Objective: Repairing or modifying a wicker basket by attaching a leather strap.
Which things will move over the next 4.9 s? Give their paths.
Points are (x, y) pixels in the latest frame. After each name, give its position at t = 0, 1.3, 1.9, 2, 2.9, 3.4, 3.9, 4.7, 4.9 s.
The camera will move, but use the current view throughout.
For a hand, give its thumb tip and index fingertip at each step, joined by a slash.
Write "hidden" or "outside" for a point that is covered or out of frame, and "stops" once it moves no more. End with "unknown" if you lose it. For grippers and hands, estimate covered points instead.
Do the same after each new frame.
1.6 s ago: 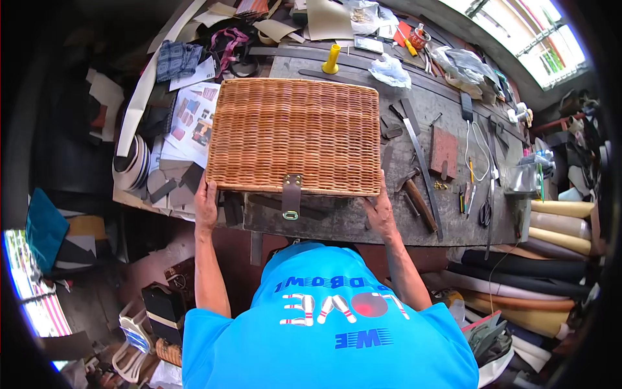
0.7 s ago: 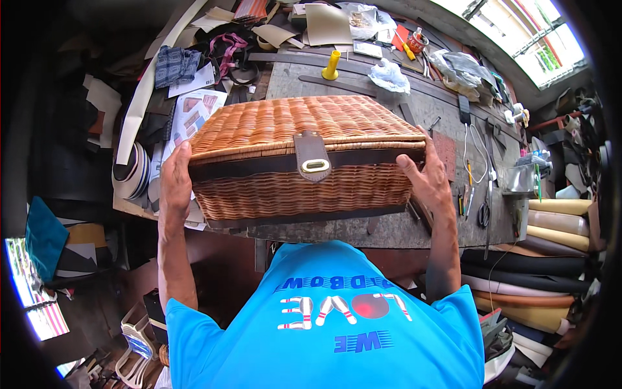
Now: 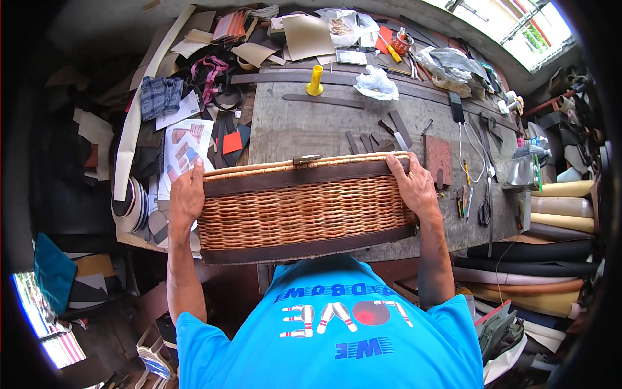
wicker basket: (305, 207) (287, 175) (291, 177) (291, 176) (289, 169) (289, 154) (287, 182) stops
left hand: (200, 159)/(201, 182) (206, 205)/(203, 189) (212, 204)/(210, 186) (211, 205)/(210, 187) (206, 136)/(219, 140) (204, 135)/(216, 141) (201, 127)/(202, 123) (207, 229)/(211, 216) (207, 229)/(212, 216)
right hand: (391, 156)/(403, 159) (370, 199)/(379, 180) (372, 209)/(379, 189) (371, 209)/(378, 188) (363, 125)/(354, 123) (362, 128)/(355, 127) (357, 114)/(351, 116) (353, 108)/(348, 109) (354, 109)/(348, 110)

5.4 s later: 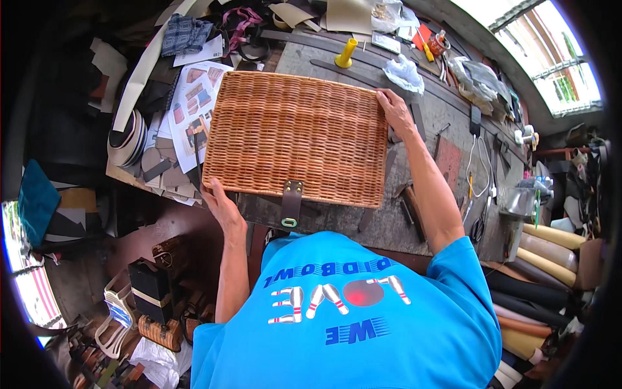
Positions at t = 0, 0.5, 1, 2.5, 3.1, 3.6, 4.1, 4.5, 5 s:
wicker basket: (296, 138) (292, 144) (298, 118) (303, 130) (288, 116) stops
left hand: (215, 180)/(213, 172) (273, 190)/(282, 189) (249, 154)/(253, 154) (247, 70)/(241, 51) (213, 168)/(209, 152) (213, 166)/(210, 148) (211, 166)/(209, 147) (209, 164)/(193, 152) (312, 151)/(315, 150)
right hand: (381, 92)/(378, 89) (299, 85)/(302, 84) (332, 63)/(337, 69) (404, 141)/(406, 134) (381, 132)/(376, 119) (384, 130)/(378, 117) (381, 131)/(378, 118) (378, 129)/(377, 115) (371, 150)/(376, 135)

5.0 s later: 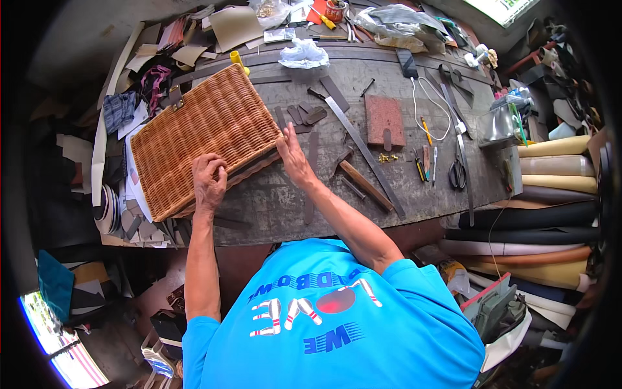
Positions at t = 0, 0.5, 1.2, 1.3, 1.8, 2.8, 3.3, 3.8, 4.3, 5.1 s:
short dark brown leather strap: hidden hidden (295, 158) (297, 190) (276, 221) (261, 220) (260, 190) (265, 192) (255, 201) hidden
short dark brown leather strap: hidden hidden (293, 152) (294, 181) (307, 212) (289, 188) stops
left hand: (223, 167)/(225, 165) (197, 173)/(201, 159) (249, 235)/(253, 227) (272, 219)/(276, 213) (258, 200)/(265, 198) (256, 201)/(251, 200) (264, 198)/(256, 199) (270, 199)/(259, 199) (259, 207)/(251, 209) (254, 205)/(245, 201)
right hand: (279, 143)/(288, 126) (307, 201)/(305, 197) (299, 176)/(300, 177) (303, 199)/(303, 201) (322, 219)/(319, 214) (348, 225)/(346, 212) (350, 223)/(350, 209) (413, 171)/(419, 162) (412, 167)/(417, 156) (404, 131)/(407, 121)

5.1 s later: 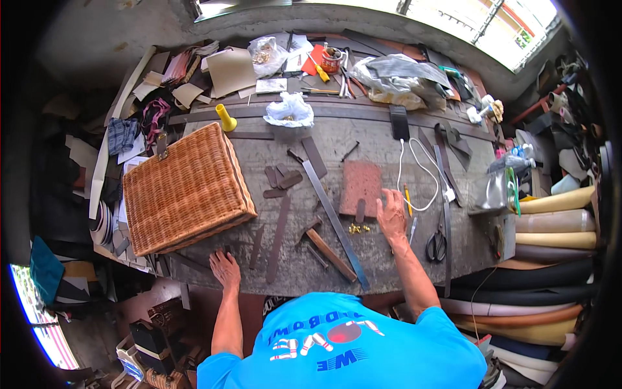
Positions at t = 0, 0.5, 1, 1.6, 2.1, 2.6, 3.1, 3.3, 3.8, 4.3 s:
yellow-handled screwdriver: (319, 69) (319, 69) (328, 101) (306, 261) (299, 265) stops
short dark brown leather strap: hidden hidden hidden (238, 270) (251, 280) (263, 277) (270, 280) stops
left hand: (228, 254)/(220, 249) (229, 267)/(219, 262) (236, 260)/(227, 257) (230, 252)/(228, 249) (241, 260)/(240, 254) (205, 248)/(196, 235) (199, 224)/(190, 213) (193, 225)/(185, 215) (190, 223)/(191, 214) (184, 219)/(199, 207)
right hand: (382, 201)/(388, 190) (324, 81)/(331, 74) (341, 114)/(340, 115) (315, 279)/(320, 268) (258, 283)/(260, 272) (266, 282)/(266, 278) (269, 283)/(268, 277) stops

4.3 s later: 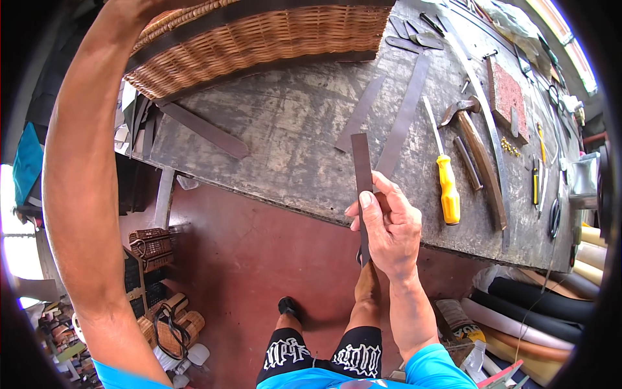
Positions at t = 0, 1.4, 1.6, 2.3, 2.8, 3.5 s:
short dark brown leather strap: (364, 193) (341, 173) (330, 127) (321, 104) (315, 100) (345, 149)
left hand: outside (246, 26)/outside (259, 28)/outside (280, 28)/outside (275, 29)/(299, 4) (293, 31)/(296, 1)
right hand: (363, 198)/(364, 171) (353, 157)/(349, 157) (335, 79)/(330, 90) (316, 49)/(313, 65) (312, 48)/(309, 64) (337, 127)/(341, 136)

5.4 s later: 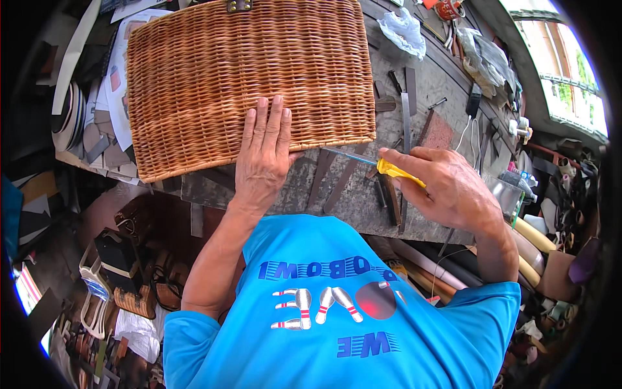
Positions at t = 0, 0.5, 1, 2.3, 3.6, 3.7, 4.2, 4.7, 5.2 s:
yellow-handled screwdriver: (379, 164) (377, 158) (362, 155) (368, 158) (374, 164) (374, 164) (368, 164) (394, 207) (361, 195)
right hand: (402, 183)/(388, 153) (403, 172)/(387, 146) (389, 176)/(378, 153) (395, 178)/(378, 152) (395, 183)/(383, 153) (394, 181)/(382, 151) (377, 188)/(367, 155) (394, 226)/(402, 202) (326, 181)/(335, 173)

